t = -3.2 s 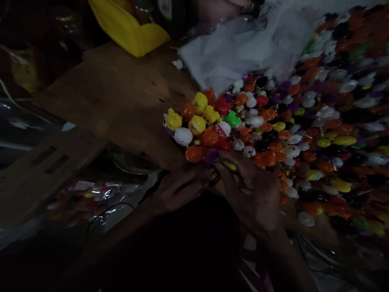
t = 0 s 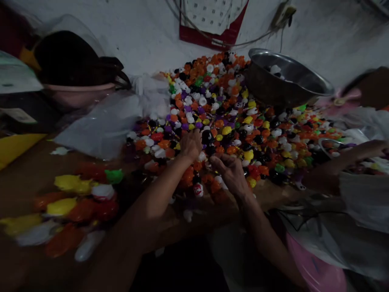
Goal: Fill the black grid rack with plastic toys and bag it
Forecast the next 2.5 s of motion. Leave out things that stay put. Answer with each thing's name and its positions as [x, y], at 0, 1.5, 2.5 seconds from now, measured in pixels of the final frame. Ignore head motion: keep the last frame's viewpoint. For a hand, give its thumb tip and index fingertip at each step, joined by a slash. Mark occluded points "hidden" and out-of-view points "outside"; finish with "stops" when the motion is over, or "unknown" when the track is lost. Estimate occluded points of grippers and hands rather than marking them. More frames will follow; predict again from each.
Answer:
black plastic toy: [208, 139] [144, 192] [114, 186]
white bear toy: hidden outside [38, 250]
left hand: [197, 141]/[199, 134] outside [74, 231]/[92, 200]
right hand: [208, 157]/[208, 167] [146, 185]/[150, 182] [117, 197]/[114, 202]

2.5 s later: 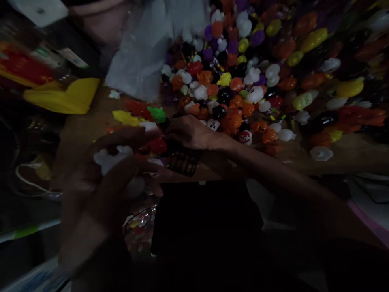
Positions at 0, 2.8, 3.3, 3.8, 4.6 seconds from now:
white bear toy: [115, 162] [170, 111] [167, 127] [168, 135] hidden
right hand: [168, 136]/[167, 140] [170, 136]/[167, 134] [170, 140]/[169, 139] [173, 143]/[170, 145] [216, 109]/[210, 109]

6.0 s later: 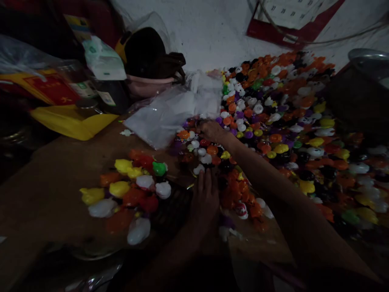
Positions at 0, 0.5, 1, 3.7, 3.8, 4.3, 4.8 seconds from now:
left hand: [211, 193]/[215, 176] [167, 187]/[163, 185] [159, 198]/[160, 186] unknown
right hand: [202, 134]/[198, 134] [175, 193]/[171, 192] [172, 179]/[167, 177] unknown

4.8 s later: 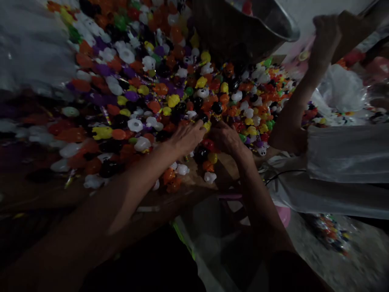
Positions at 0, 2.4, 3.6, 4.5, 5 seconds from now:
red animal toy: hidden outside hidden outside [8, 249]
left hand: [194, 137]/[202, 135] outside unknown
right hand: [213, 137]/[208, 138] outside unknown

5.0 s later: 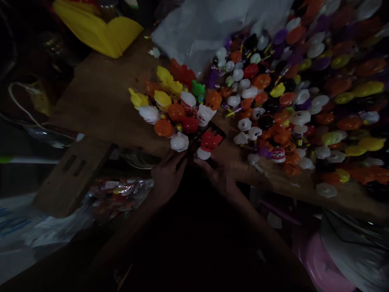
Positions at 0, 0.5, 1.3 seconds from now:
red animal toy: [210, 141] [210, 134] [185, 162]
left hand: [184, 157]/[186, 151] [183, 155]/[183, 152] [203, 156]/[198, 136]
right hand: [196, 160]/[194, 156] [192, 152]/[193, 152] [186, 161]/[187, 159]

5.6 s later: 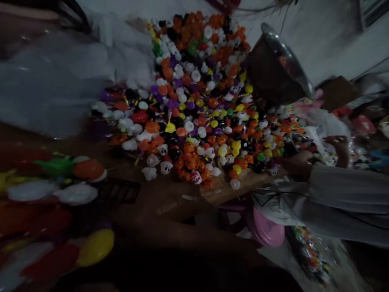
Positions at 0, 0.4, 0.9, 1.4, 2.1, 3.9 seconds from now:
round yellow toy: [96, 247] [84, 221] stops
round red toy: [140, 117] [140, 117] [140, 117] [140, 117] [141, 97] [100, 196]
purple plastic toy: hidden hidden hidden [158, 191] [177, 240] hidden
black plastic toy: hidden hidden hidden [163, 178] [183, 215] hidden
right hand: [100, 236]/[99, 226] [99, 227]/[103, 224] [103, 228]/[106, 223] [192, 112]/[188, 114] [147, 113]/[155, 116] [127, 191]/[120, 189]

